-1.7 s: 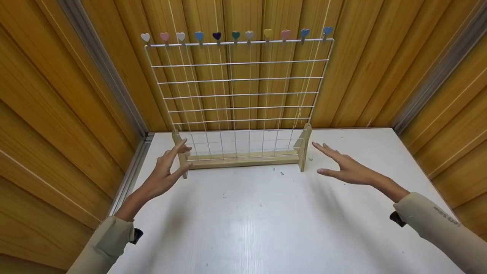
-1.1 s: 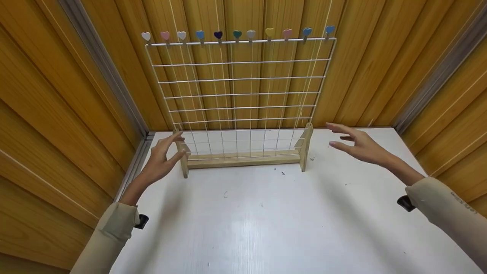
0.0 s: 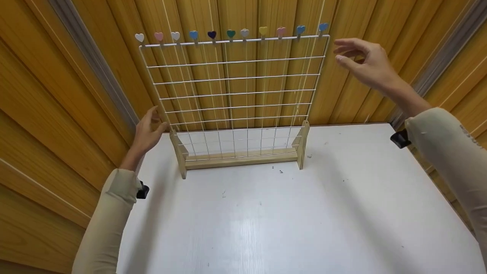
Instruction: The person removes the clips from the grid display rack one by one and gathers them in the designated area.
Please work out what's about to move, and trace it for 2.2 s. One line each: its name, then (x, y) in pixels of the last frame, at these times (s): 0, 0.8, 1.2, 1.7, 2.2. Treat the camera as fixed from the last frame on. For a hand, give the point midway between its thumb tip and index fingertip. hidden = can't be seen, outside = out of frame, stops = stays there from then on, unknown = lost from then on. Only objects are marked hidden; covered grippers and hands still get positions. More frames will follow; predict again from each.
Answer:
left hand: (166, 117) (172, 120) (172, 122) (178, 127) (179, 132)
right hand: (339, 53) (333, 29) (324, 30) stops

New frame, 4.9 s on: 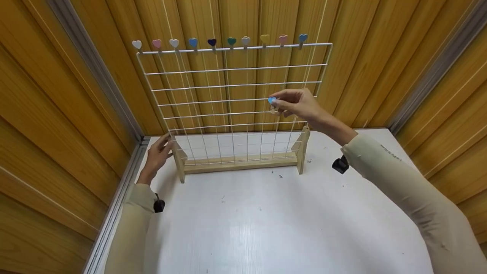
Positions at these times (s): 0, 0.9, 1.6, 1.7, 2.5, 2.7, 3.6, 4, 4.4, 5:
blue heart clip: (272, 103) (256, 143) (247, 178) (248, 181) (252, 187) stops
right hand: (275, 104) (259, 144) (250, 180) (250, 182) (255, 187) (256, 186) (258, 185) (266, 166) (285, 130) (315, 53)

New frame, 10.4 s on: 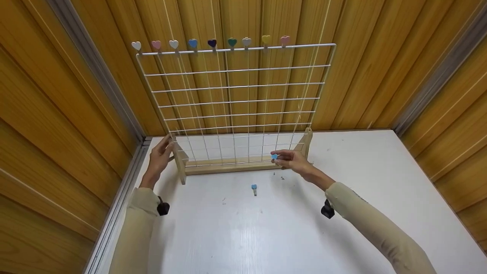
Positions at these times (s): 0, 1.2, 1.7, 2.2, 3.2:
blue heart clip: (274, 158) (265, 186) stops
right hand: (277, 161) (268, 188) (268, 187) (268, 188) (282, 166)

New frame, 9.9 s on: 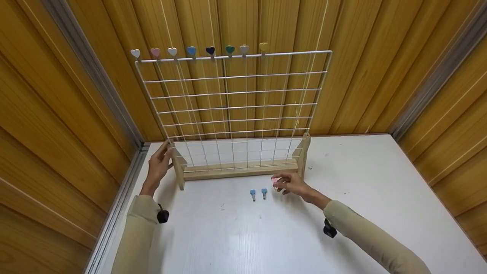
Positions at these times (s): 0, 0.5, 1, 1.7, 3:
pink heart clip: (275, 182) (273, 189) (273, 192) stops
right hand: (277, 184) (274, 191) (275, 193) (277, 190) (274, 99)

